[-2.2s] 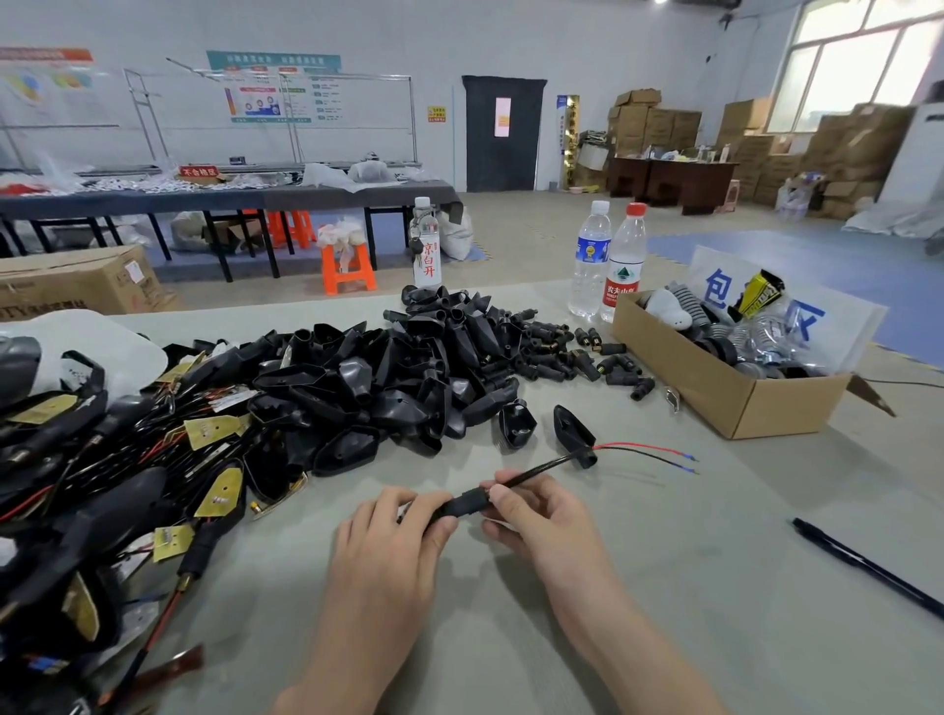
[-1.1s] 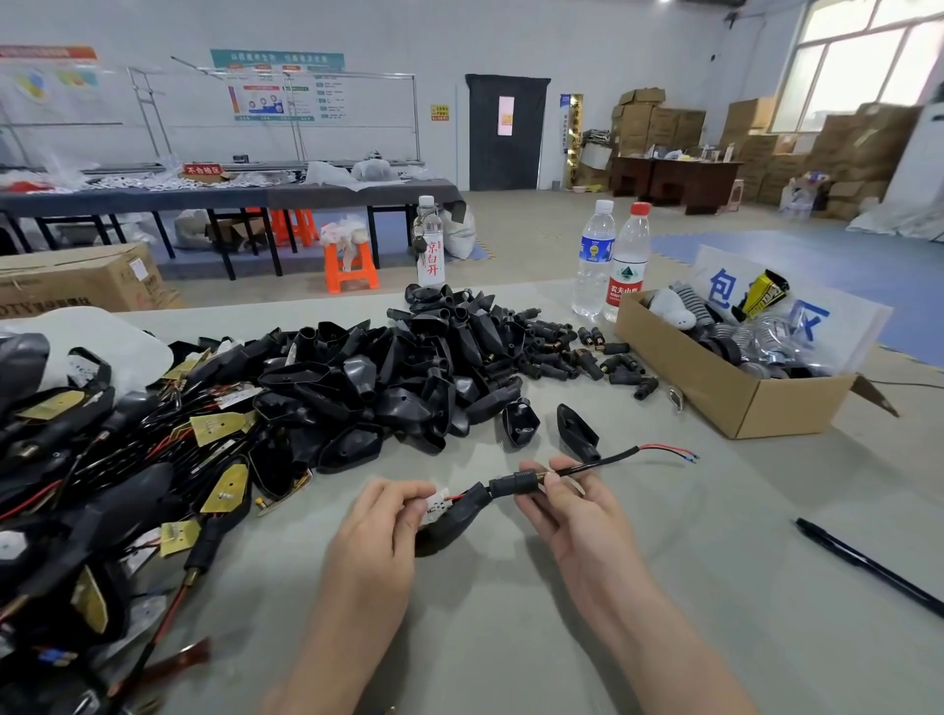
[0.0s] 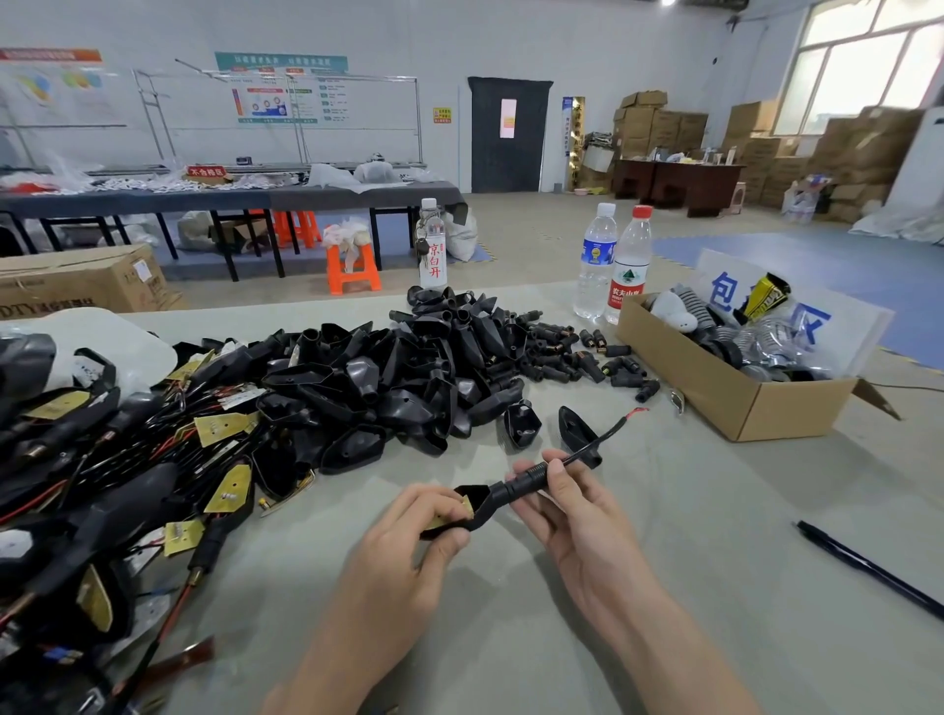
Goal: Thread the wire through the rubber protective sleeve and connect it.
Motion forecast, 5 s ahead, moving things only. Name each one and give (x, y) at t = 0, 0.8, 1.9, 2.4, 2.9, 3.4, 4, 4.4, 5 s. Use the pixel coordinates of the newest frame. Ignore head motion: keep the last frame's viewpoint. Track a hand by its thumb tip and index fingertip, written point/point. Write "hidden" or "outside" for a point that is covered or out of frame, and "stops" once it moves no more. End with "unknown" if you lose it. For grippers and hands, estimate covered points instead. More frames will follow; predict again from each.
black mirror housing with sleeve and wire: (496, 497) (493, 500) (490, 502) (493, 497) (499, 489) (491, 488) (492, 478) (238, 453) outside
left hand: (461, 532)/(467, 523) (457, 522)/(468, 509) (459, 514)/(470, 513) (467, 524)/(473, 522) (462, 521)/(476, 525) (446, 512)/(456, 515) (431, 487)/(425, 463) (210, 459)/(265, 467) outside
right hand: (550, 462)/(537, 456) (555, 464)/(542, 458) (552, 466)/(536, 464) (532, 473)/(518, 470) (569, 459)/(552, 456) (574, 454)/(558, 454) (551, 461)/(539, 457) (269, 457)/(260, 448) outside

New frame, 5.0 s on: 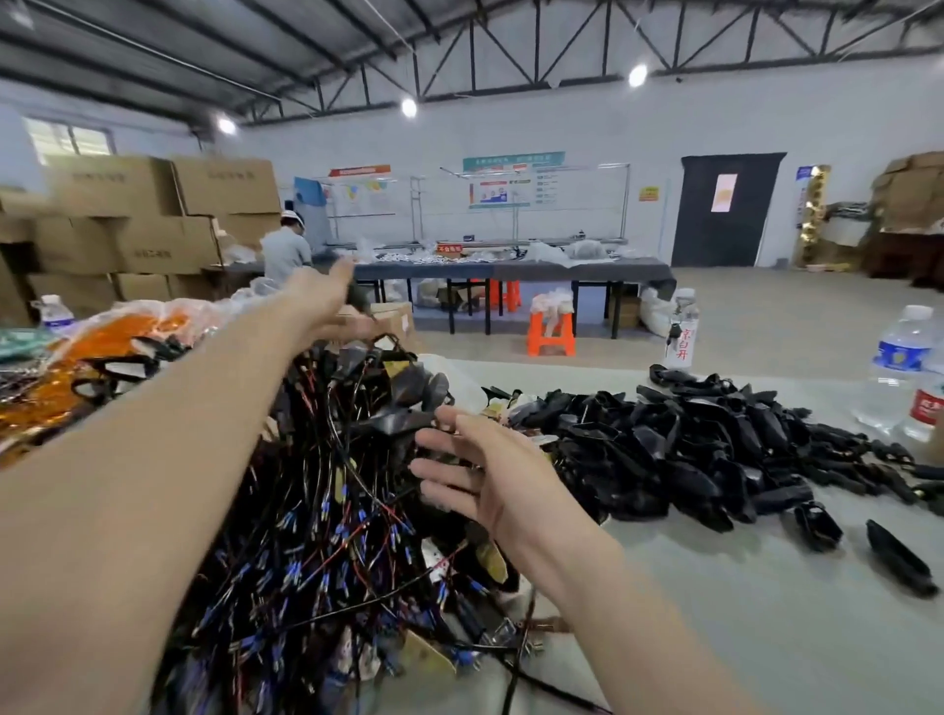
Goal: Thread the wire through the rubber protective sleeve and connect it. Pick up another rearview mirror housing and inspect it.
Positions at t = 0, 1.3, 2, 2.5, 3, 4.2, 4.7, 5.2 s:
black mirror housing with sleeve and wire: (351, 302) (401, 352) stops
wire with yellow and white circuit board: hidden hidden hidden (517, 419) (467, 423) (630, 542) (583, 549) (577, 534)
left hand: (348, 256)/(346, 281) (509, 465)/(506, 445) (499, 442)/(510, 437) (506, 425)/(506, 422) (494, 344)/(503, 356) (679, 555)/(691, 557) (645, 531)/(654, 528) (634, 519)/(646, 519)
right hand: (457, 418)/(432, 416) (686, 515)/(673, 500) (687, 521)/(675, 505) (691, 523)/(680, 503) (681, 520)/(668, 503) (718, 559)/(697, 551) (744, 512)/(728, 490) (683, 478)/(688, 448)

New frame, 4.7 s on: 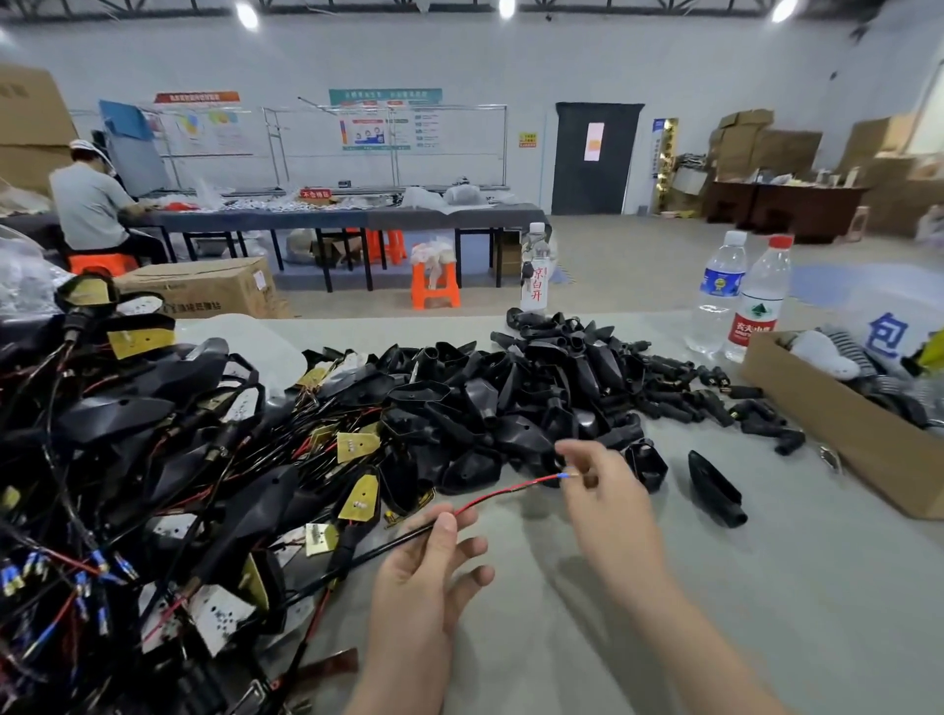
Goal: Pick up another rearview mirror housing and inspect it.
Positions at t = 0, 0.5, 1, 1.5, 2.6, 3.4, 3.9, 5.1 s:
wire with yellow and white circuit board: (369, 556) (357, 541) (386, 571) (402, 564) (409, 573) (466, 549) (487, 566) (559, 534)
black plastic mirror housing: (521, 435) (512, 430) (604, 527) (578, 542) (570, 544) (545, 553) (556, 579) (621, 539)
left hand: (450, 515)/(462, 510) (431, 506)/(449, 502) (483, 539)/(487, 536) (491, 541)/(505, 534) (515, 560)/(523, 545) (478, 531)/(490, 537) (480, 538)/(502, 552) (482, 546)/(488, 532)
right hand: (566, 469)/(549, 447) (511, 435)/(519, 399) (610, 538)/(583, 513) (562, 587)/(570, 512) (548, 593)/(557, 508) (651, 514)/(609, 518) (599, 538)/(575, 536) (684, 505)/(647, 492)

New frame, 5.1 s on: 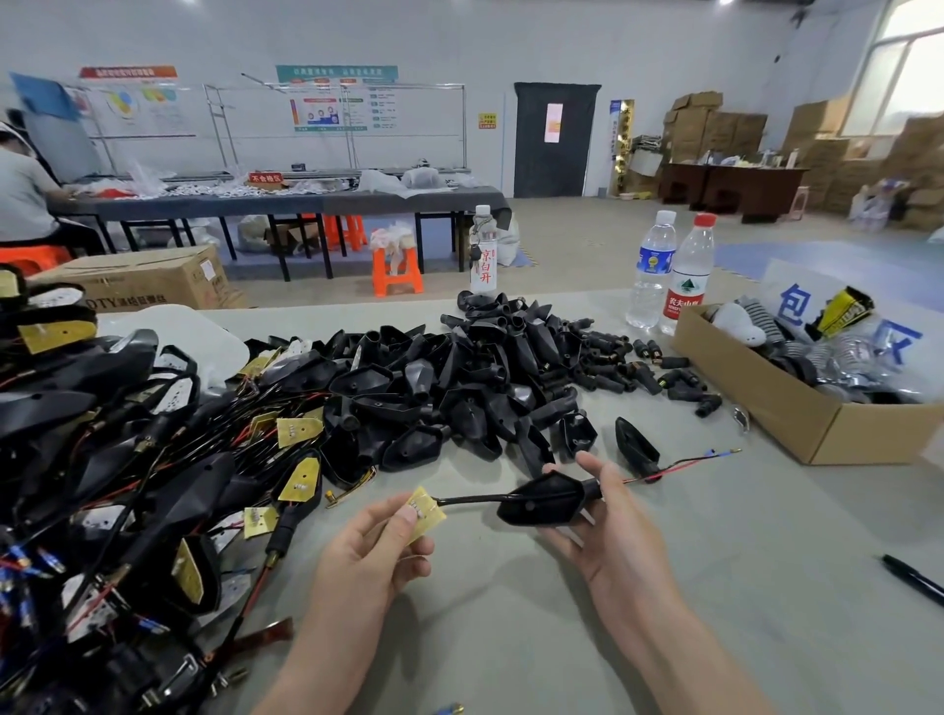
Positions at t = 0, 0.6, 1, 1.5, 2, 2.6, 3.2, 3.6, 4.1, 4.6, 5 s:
wire with yellow and white circuit board: (487, 498) (472, 500) (472, 499) (466, 501) (537, 496) (542, 502) (543, 507) (546, 503) (542, 482) (545, 490) (507, 482)
black plastic mirror housing: (546, 500) (525, 503) (528, 502) (516, 504) (477, 532) (477, 526) (474, 530) (469, 520) (448, 514) (444, 516) (391, 507)
left hand: (414, 515)/(421, 502) (406, 509)/(429, 503) (412, 517)/(429, 502) (433, 529)/(437, 511) (454, 543)/(474, 529) (452, 536)/(455, 529) (468, 543)/(468, 538) (445, 528)/(467, 520) (428, 528)/(435, 496) (425, 528)/(432, 496) (363, 511)/(373, 483)
right hand: (602, 465)/(569, 455) (580, 475)/(542, 464) (581, 473)/(544, 462) (564, 470)/(531, 464) (515, 494)/(487, 487) (525, 498)/(493, 493) (514, 508)/(485, 501) (509, 502)/(486, 496) (520, 489)/(504, 480) (512, 498)/(502, 499) (534, 478)/(516, 481)

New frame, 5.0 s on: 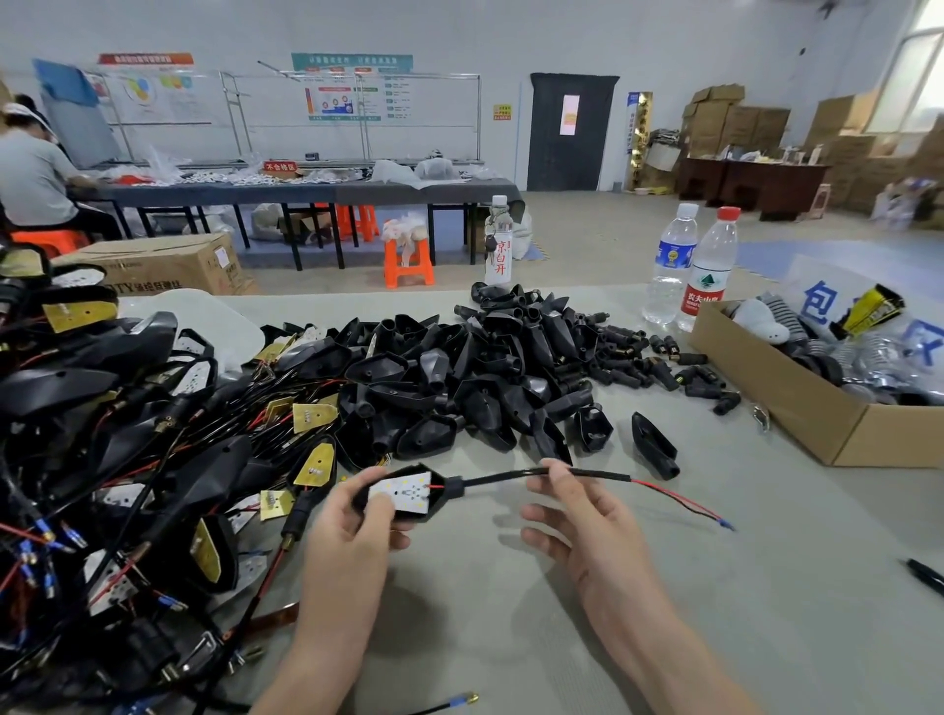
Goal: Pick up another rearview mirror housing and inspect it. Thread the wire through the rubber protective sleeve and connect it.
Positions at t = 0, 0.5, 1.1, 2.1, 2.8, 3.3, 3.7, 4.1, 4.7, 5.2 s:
wire with yellow and white circuit board: (524, 473) (476, 498) (470, 538) (448, 526) (455, 544) (462, 545) (469, 546) stops
black plastic mirror housing: (407, 494) (362, 510) (340, 530) stops
black rubber protective sleeve: hidden hidden hidden (649, 356) (653, 433) (638, 494) (633, 505) (638, 501) (642, 500) (646, 500)
left hand: (379, 497)/(390, 470) (365, 505)/(361, 465) (581, 495)/(581, 486) (547, 475)/(552, 470) (568, 491)/(557, 514) (588, 497)/(576, 511) (597, 509)/(587, 523) (598, 512)/(578, 531) (610, 521)/(588, 538) (610, 519)/(597, 525)
right hand: (553, 470)/(533, 473) (589, 459)/(561, 459) (583, 462)/(570, 470) (649, 375)/(648, 363) (659, 414)/(656, 409) (641, 469)/(637, 452) (627, 485)/(626, 463) (629, 483)/(633, 460) (632, 477)/(635, 456) (629, 474)/(643, 447)

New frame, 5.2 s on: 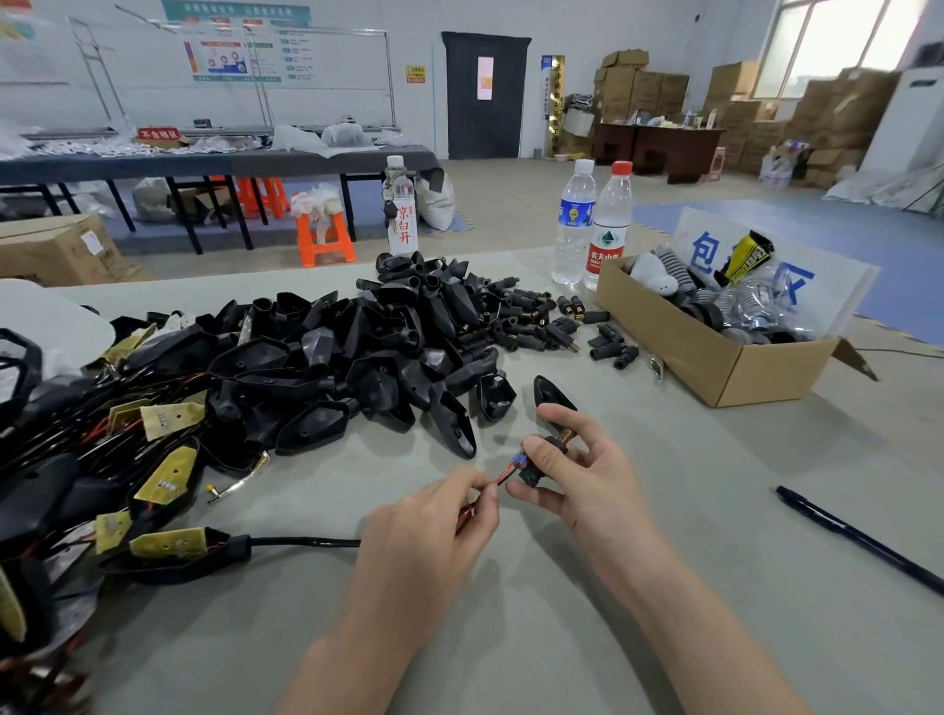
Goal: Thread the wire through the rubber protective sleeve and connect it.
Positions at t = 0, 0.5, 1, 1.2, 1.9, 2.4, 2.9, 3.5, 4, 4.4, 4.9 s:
black rubber protective sleeve: (538, 466) (539, 464) (550, 449) (544, 450) (543, 460) (534, 460) (528, 464) (511, 483) (532, 463) (546, 460) (538, 464)
left hand: (497, 492)/(489, 499) (491, 478)/(490, 474) (490, 476)/(485, 485) (494, 483)/(487, 493) (503, 505)/(493, 504) (490, 486)/(504, 469) (486, 479)/(493, 470) (485, 475)/(485, 456) (492, 485)/(481, 477) (490, 477)/(493, 490) (481, 478)/(499, 450)
right hand: (522, 442)/(532, 412) (533, 433)/(529, 419) (548, 430)/(538, 410) (543, 429)/(531, 406) (547, 433)/(533, 402) (540, 433)/(529, 411) (534, 435)/(519, 419) (508, 459)/(496, 435) (532, 436)/(522, 421) (543, 433)/(535, 422) (533, 436)/(527, 427)

